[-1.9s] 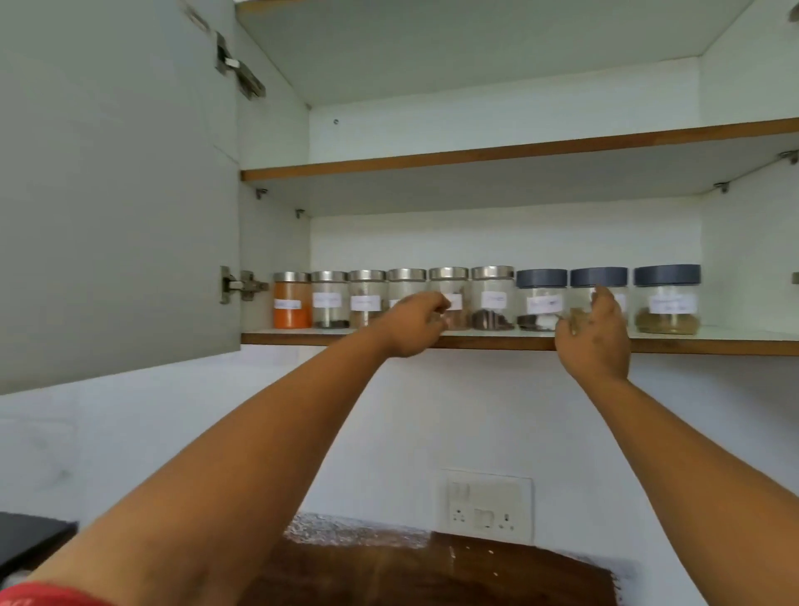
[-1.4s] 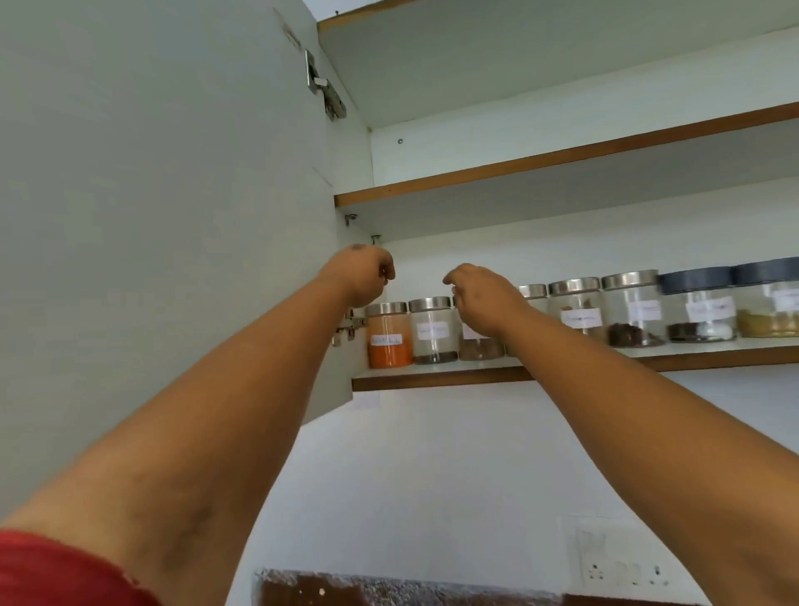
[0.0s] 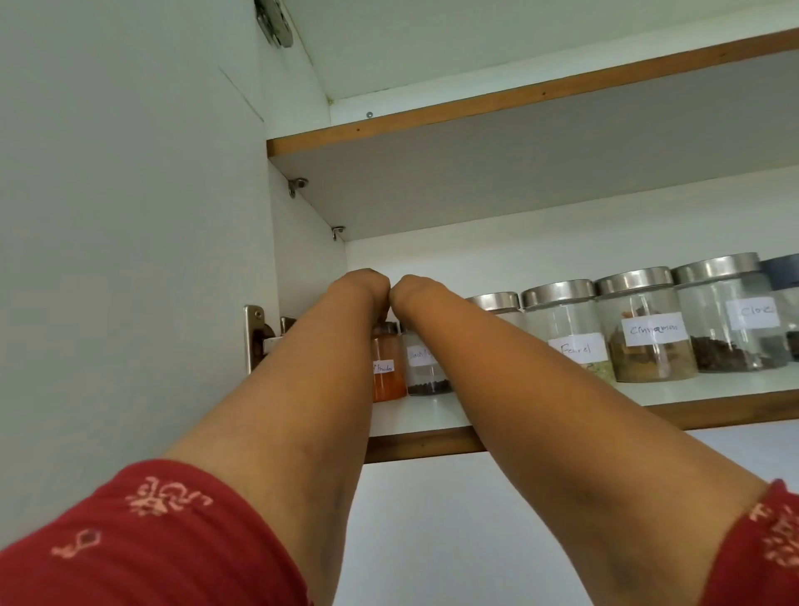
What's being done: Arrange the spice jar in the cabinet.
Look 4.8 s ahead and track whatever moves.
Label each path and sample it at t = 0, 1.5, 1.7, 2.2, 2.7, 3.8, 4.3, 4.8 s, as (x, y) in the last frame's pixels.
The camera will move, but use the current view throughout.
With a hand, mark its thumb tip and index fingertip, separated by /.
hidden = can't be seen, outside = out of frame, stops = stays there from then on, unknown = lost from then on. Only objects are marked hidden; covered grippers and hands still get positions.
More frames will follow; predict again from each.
steel-lidded black pepper jar: (424, 362) (441, 351) stops
steel-lidded jar of brown spice: (499, 312) (496, 347) (488, 347) (487, 347) (494, 343) stops
steel-lidded green fennel jar: (568, 331) (549, 342) (538, 343) (539, 341) (548, 341) stops
steel-lidded cinnamon jar: (645, 326) (645, 326) (645, 326) (645, 326) (645, 326) (672, 322) (632, 327) (631, 329)
steel-lidded cloves jar: (730, 315) (730, 315) (730, 315) (730, 315) (730, 315) (762, 311) (700, 320) (686, 323)
left hand: (373, 323)/(370, 317) (486, 300)/(482, 301) (482, 304)/(475, 305) (483, 307)/(474, 308) (449, 264)/(446, 259) (643, 269)/(631, 269) (613, 283)/(596, 283) (606, 287)/(594, 285)
right hand: (405, 322)/(406, 312) (552, 286)/(544, 284) (537, 294)/(528, 288) (538, 292)/(540, 296) (681, 183)/(666, 187) (712, 261)/(690, 265) (685, 273)/(656, 272) (665, 283)/(640, 282)

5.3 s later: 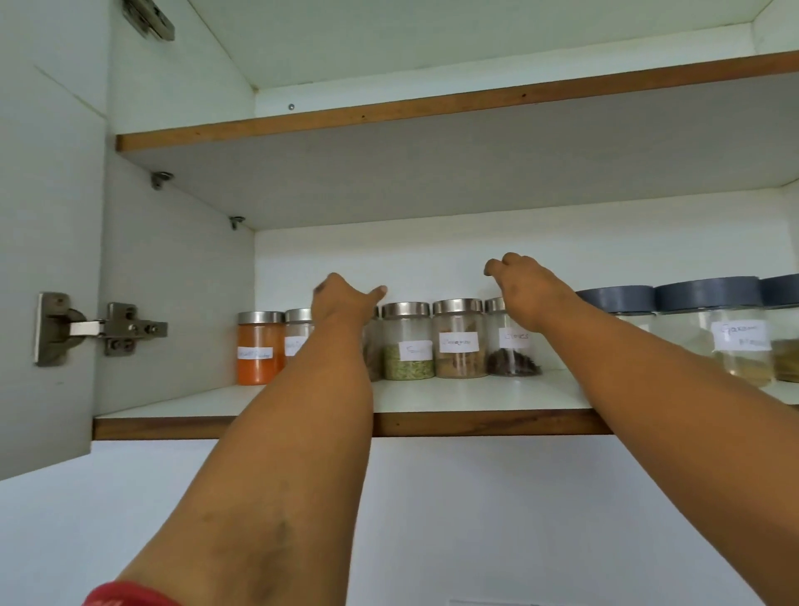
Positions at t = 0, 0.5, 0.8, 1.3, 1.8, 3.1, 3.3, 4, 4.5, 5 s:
grey-lidded black pepper jar: (621, 312) (621, 312) (621, 312) (626, 336) (583, 337) (576, 338) stops
grey-lidded garam masala jar: (715, 327) (715, 327) (715, 327) (712, 334) (655, 337) (647, 329) stops
left hand: (378, 285)/(341, 294) (365, 292)/(354, 307) (461, 266)/(447, 265) (636, 257)/(608, 272) (590, 299)/(582, 295) (540, 307)/(444, 304) (536, 307)/(464, 316) (404, 331)/(371, 285) (400, 333)/(369, 286) (408, 329)/(379, 284)
right hand: (523, 292)/(491, 265) (523, 289)/(487, 260) (574, 230)/(543, 207) (731, 288)/(708, 282) (694, 295)/(665, 293) (646, 286)/(634, 265) (629, 299)/(625, 272) (657, 265)/(635, 241) (536, 298)/(510, 286) (518, 291)/(502, 267)

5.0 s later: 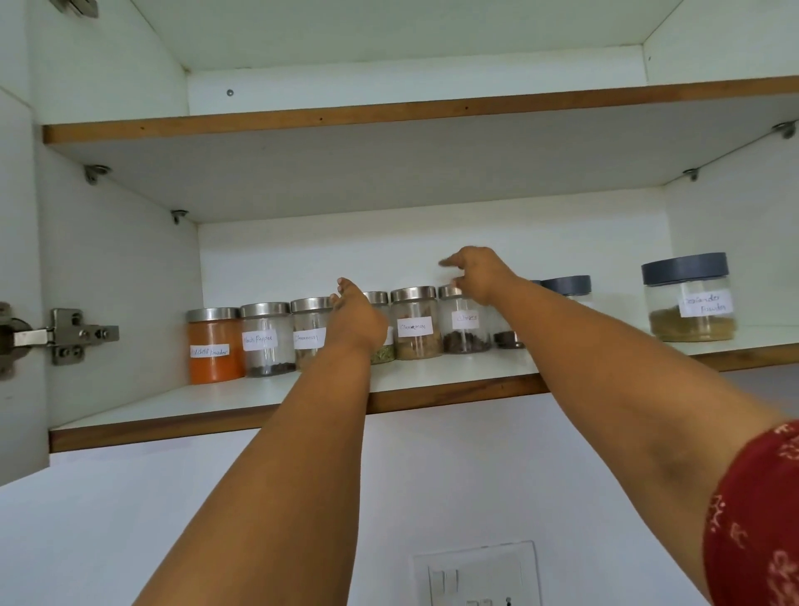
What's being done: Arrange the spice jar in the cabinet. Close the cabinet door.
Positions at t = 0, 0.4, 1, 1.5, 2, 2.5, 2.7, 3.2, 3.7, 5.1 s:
grey-lidded coriander powder jar: (689, 297) (689, 297) (705, 298) (647, 302) (627, 305) (620, 303) (619, 303) (637, 304) stops
left hand: (366, 318)/(336, 276) (441, 312)/(438, 267) (648, 323)/(620, 342) (650, 331)/(609, 342) (659, 333)/(615, 349) (656, 332)/(613, 352) (657, 330)/(613, 351) (700, 335)/(651, 359) (798, 362)/(723, 293) unknown
right hand: (462, 279)/(447, 257) (679, 178)/(661, 177) (707, 268)/(682, 255) (655, 282)/(642, 272) (638, 273)/(626, 270) (633, 280)/(621, 271) (632, 278)/(616, 262) (679, 301)/(672, 298) outside unknown

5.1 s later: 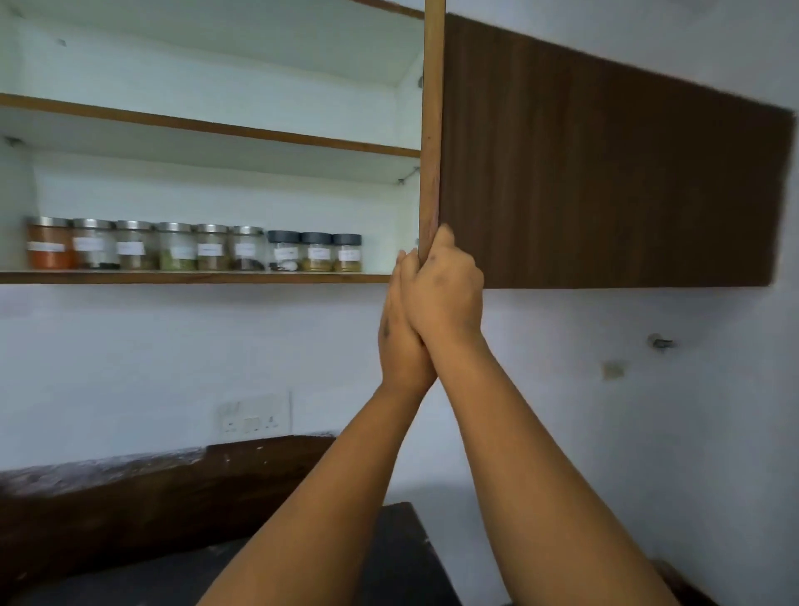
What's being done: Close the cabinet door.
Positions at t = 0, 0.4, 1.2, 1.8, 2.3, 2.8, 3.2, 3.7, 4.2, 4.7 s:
wood-grain cabinet door: (433, 131) (356, 174) (337, 166) (335, 158) (326, 139) stops
wood-grain cabinet door: hidden outside outside outside outside outside outside outside (130, 113) (135, 122)
left hand: (418, 278)/(417, 253) (270, 305)/(294, 283) (219, 304)/(227, 271) (220, 318)/(222, 279) (168, 324)/(143, 279) outside outside outside outside (197, 274)/(176, 236)
right hand: (412, 241)/(438, 224) (271, 270)/(306, 217) (219, 276)/(247, 232) (225, 299)/(248, 239) (216, 331)/(240, 280) (32, 390)/(84, 325) outside outside outside (197, 264)/(220, 235)

